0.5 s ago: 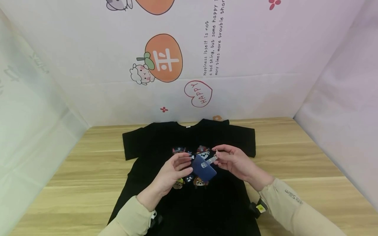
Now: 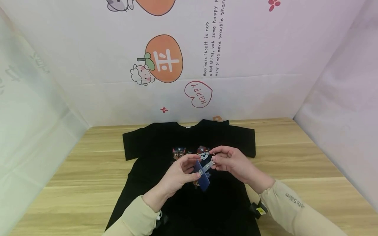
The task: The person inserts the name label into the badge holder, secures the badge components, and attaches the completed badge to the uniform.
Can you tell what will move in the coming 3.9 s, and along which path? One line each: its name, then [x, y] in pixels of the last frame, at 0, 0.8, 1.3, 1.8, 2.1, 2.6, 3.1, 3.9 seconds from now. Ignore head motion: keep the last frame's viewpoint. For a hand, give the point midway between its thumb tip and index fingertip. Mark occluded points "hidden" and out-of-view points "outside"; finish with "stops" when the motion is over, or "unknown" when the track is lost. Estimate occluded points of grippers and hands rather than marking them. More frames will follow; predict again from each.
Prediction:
blue badge holder with metal clip and pin: [202, 176] [203, 183] [202, 186] [201, 191] [196, 196] [194, 196] [191, 199] [192, 200]
left hand: [204, 165] [210, 171] [211, 172] [211, 172] [212, 173] [212, 176] stops
right hand: [214, 156] [212, 161] [208, 163] [208, 160] [208, 160] [209, 161] [209, 165] [209, 164]

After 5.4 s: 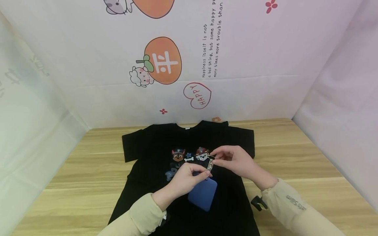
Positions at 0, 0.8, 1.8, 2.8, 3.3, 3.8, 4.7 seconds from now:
blue badge holder with metal clip and pin: [203, 193] [204, 204] [215, 191] [209, 189] [208, 188] [208, 188] [210, 193]
left hand: [215, 174] [219, 183] [221, 176] [216, 167] [213, 155] [213, 156] [211, 159]
right hand: [216, 159] [221, 170] [219, 165] [223, 162] [221, 160] [220, 161] [219, 162]

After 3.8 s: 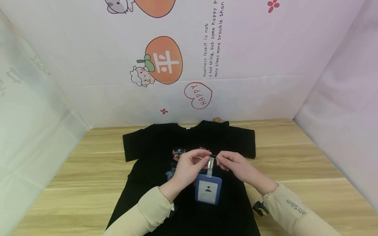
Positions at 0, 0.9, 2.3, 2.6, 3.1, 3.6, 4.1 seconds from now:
right hand: [221, 161] [220, 162] [229, 148] [229, 144] [226, 149] [224, 153] [225, 154]

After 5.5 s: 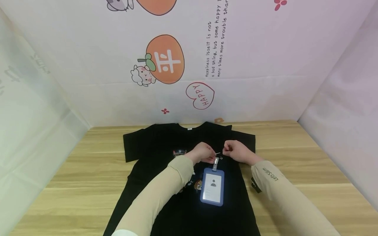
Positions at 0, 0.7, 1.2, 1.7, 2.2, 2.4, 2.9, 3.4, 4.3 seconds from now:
blue badge holder with metal clip and pin: [213, 186] [212, 185] [210, 184] [208, 184] stops

